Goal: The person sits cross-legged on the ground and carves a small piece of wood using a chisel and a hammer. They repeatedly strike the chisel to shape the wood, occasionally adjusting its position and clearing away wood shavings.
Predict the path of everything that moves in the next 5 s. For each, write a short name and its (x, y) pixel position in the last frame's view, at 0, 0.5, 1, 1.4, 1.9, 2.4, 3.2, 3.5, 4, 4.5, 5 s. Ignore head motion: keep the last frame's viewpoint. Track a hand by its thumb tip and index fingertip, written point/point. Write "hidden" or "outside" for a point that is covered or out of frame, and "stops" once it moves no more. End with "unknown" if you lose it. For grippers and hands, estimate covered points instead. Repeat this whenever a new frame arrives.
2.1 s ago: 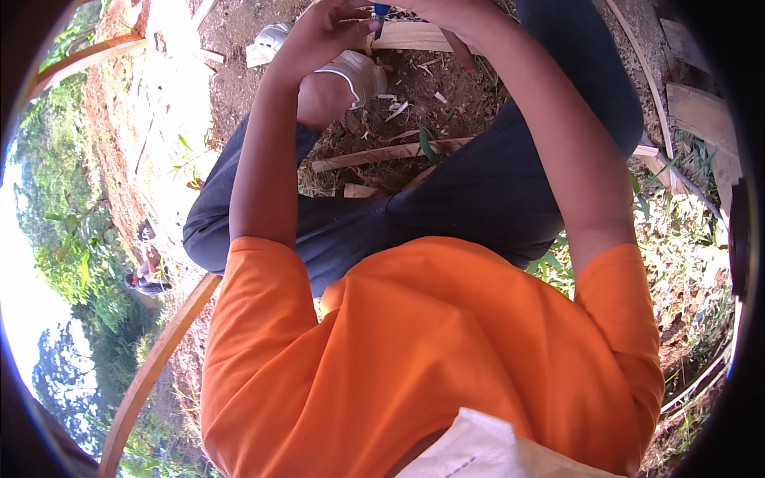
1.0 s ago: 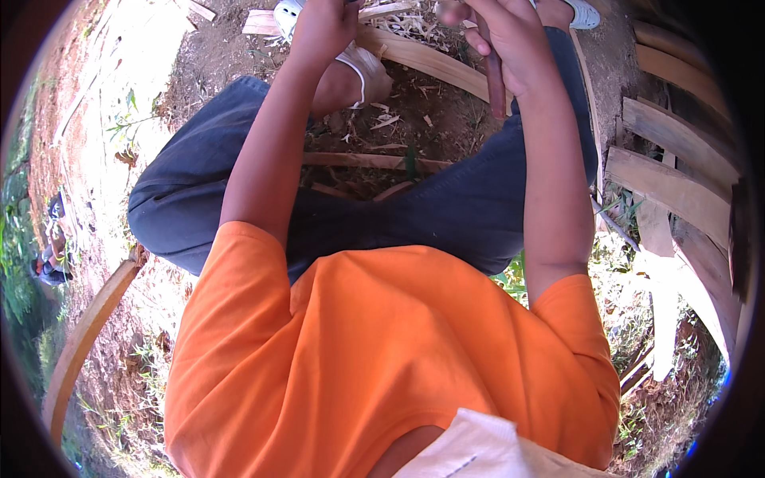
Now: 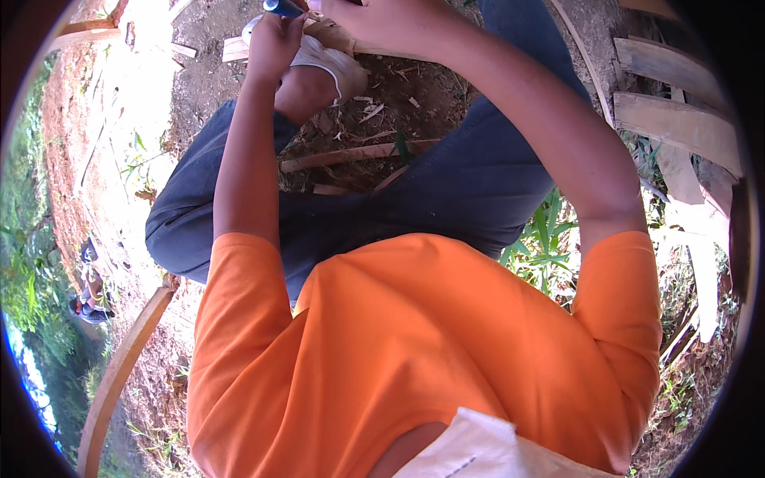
blue-handled chisel: (285, 10) (278, 21) (275, 34) hidden hidden hidden (276, 27) (266, 27) (242, 35) hidden hidden
hammer with brown handle: hidden hidden hidden hidden hidden hidden hidden hidden (426, 38) (445, 49) hidden
left hand: (295, 20)/(289, 21) (293, 26)/(289, 31) (290, 21)/(288, 27) (276, 14)/(276, 15) outside (313, 4)/(303, 1) (289, 14)/(294, 11) (284, 19)/(288, 16) (258, 19)/(261, 17) (298, 7)/(288, 5) (315, 2)/outside
right hand: outside (275, 14)/(257, 2) (273, 21)/(259, 17) outside outside outside (277, 9)/outside (276, 12)/(273, 10) outside outside outside

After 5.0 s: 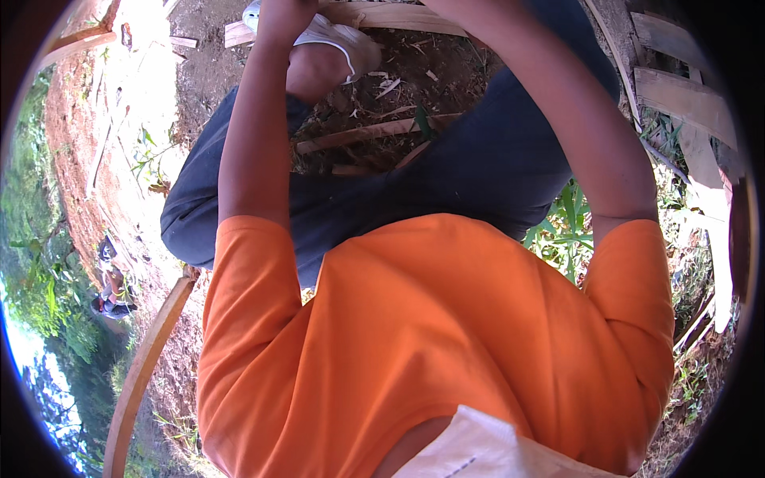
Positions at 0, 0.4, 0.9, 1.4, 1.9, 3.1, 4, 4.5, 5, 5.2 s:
blue-handled chisel: hidden hidden outside outside (247, 14) outside (395, 14) (398, 21) (394, 20) (385, 22)
hammer with brown handle: hidden hidden hidden hidden (467, 71) (468, 34) (441, 40) (445, 51) (436, 54) (436, 54)
paddle-shaped carved wood piece: (341, 13) (341, 13) (341, 13) (341, 13) (341, 13) (325, 17) (339, 58) (305, 170) (288, 175) (293, 159)
left hand: outside outside outside outside outside/(242, 2) (321, 10)/(304, 6) (327, 123)/(368, 74) (237, 197)/(378, 210) (249, 191)/(350, 202) (261, 172)/(345, 176)
right hand: outside outside outside outside outside outside (412, 19)/(428, 20) (415, 29)/(423, 33) (409, 37)/(423, 31) (399, 42)/(414, 27)

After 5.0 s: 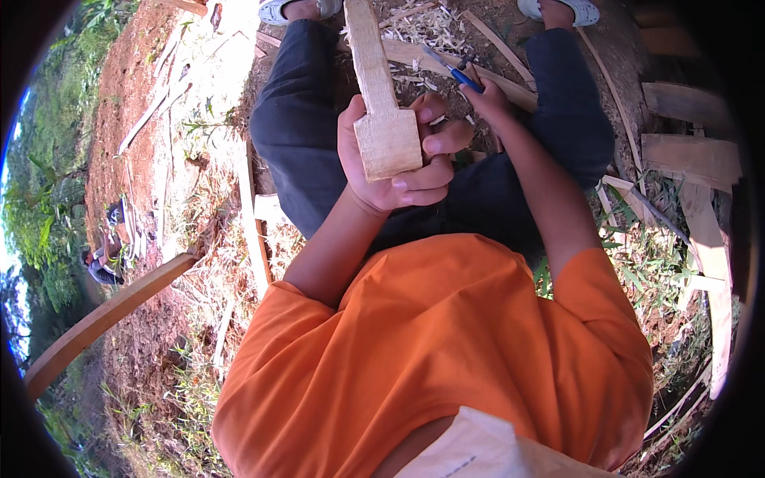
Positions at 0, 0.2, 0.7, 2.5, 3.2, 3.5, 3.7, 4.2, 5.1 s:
blue-handled chisel: (452, 71) (445, 71) (448, 74) hidden (587, 45) (535, 56) (522, 51) (495, 63) (489, 78)
paddle-shaped carved wood piece: (379, 96) (380, 91) (362, 97) (360, 64) (415, 57) (409, 62) (410, 60) (414, 72) (405, 71)
left hand: (349, 94)/(418, 121) (356, 95)/(417, 109) (363, 105)/(396, 119) (368, 92)/(368, 62) (405, 73)/(407, 56) (392, 74)/(397, 57) (395, 76)/(398, 56) (417, 85)/(416, 50) (495, 77)/(489, 67)

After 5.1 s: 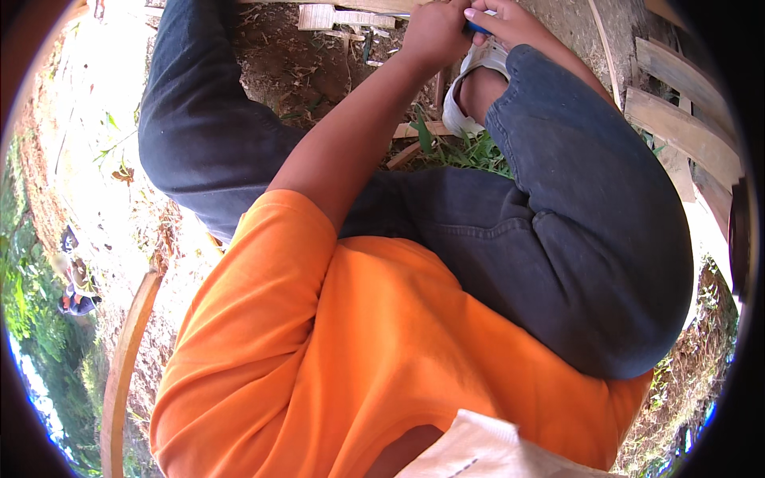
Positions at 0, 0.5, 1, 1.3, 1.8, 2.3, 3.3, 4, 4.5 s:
blue-handled chisel: (464, 24) (457, 17) (580, 4) (626, 29) (532, 95) (489, 92) (470, 96) (438, 75) (427, 80)
paddle-shaped carved wood piece: (343, 18) (340, 19) (363, 51) (365, 51) (361, 35) (356, 29) (364, 30) (357, 29) (357, 29)
left hand: (472, 24)/(465, 10) (377, 32)/(365, 2) (372, 54)/(363, 19) (383, 74)/(352, 11) (382, 65)/(366, 8) (379, 55)/(367, 4) (379, 65)/outside (455, 94)/(458, 74) (443, 91)/(446, 74)
right hand: (466, 12)/(466, 18) (492, 28)/(481, 20) (621, 44)/(606, 17) (677, 96)/(662, 51) (571, 166)/(571, 119) (534, 152)/(528, 119) (512, 143)/(510, 115) (454, 95)/(456, 79) (438, 98)/(443, 79)

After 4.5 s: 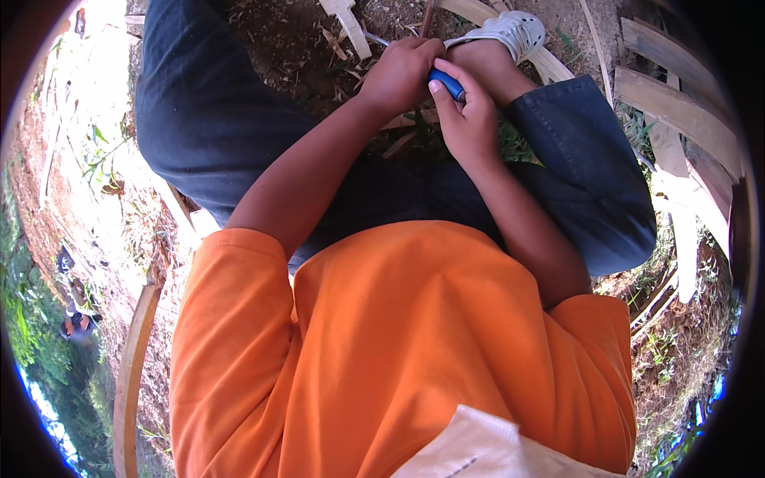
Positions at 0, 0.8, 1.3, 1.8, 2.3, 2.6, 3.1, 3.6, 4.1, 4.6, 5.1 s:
blue-handled chisel: (420, 67) (413, 74) (399, 78) (385, 70) (392, 75) (388, 76) (385, 58) (389, 69) (392, 68) (393, 71) (378, 44)
paddle-shaped carved wood piece: (347, 19) (347, 19) (347, 19) (353, 13) (356, 24) (357, 30) (352, 35) (356, 37) (355, 38) (354, 38) hidden
left hand: (435, 77)/(438, 60) (428, 83)/(431, 64) (413, 93)/(415, 84) (356, 41)/outside (356, 51)/outside stops
right hand: (433, 83)/(436, 64) (424, 99)/(430, 70) (413, 108)/(418, 79) (383, 84)/(389, 59) (389, 85)/(385, 65) (385, 85)/(382, 62) (384, 70)/(383, 47) (387, 78)/(382, 52) (392, 75)/(385, 50) (392, 81)/(386, 57) (377, 56)/(373, 35)

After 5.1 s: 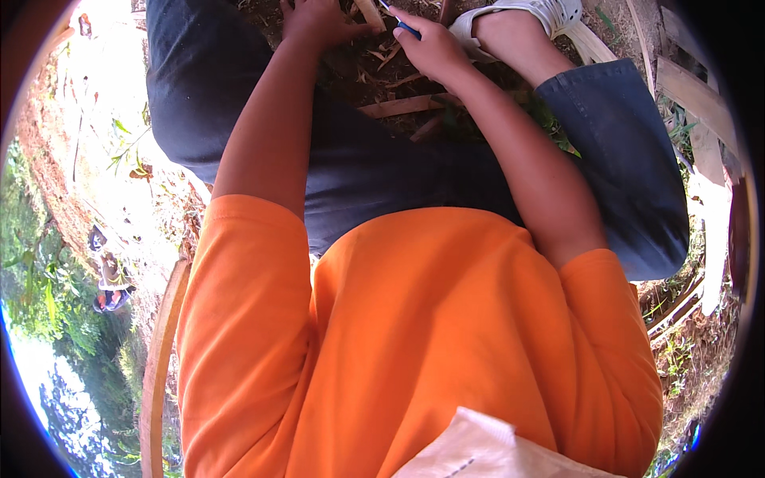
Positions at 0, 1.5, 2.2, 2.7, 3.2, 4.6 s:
blue-handled chisel: (399, 23) (406, 28) (410, 30) (413, 32) (405, 30) (423, 39)
right hand: (399, 36)/(393, 13) (405, 39)/(399, 16) (408, 39)/(400, 14) (414, 43)/(406, 19) (403, 40)/(395, 14) (425, 50)/(415, 27)

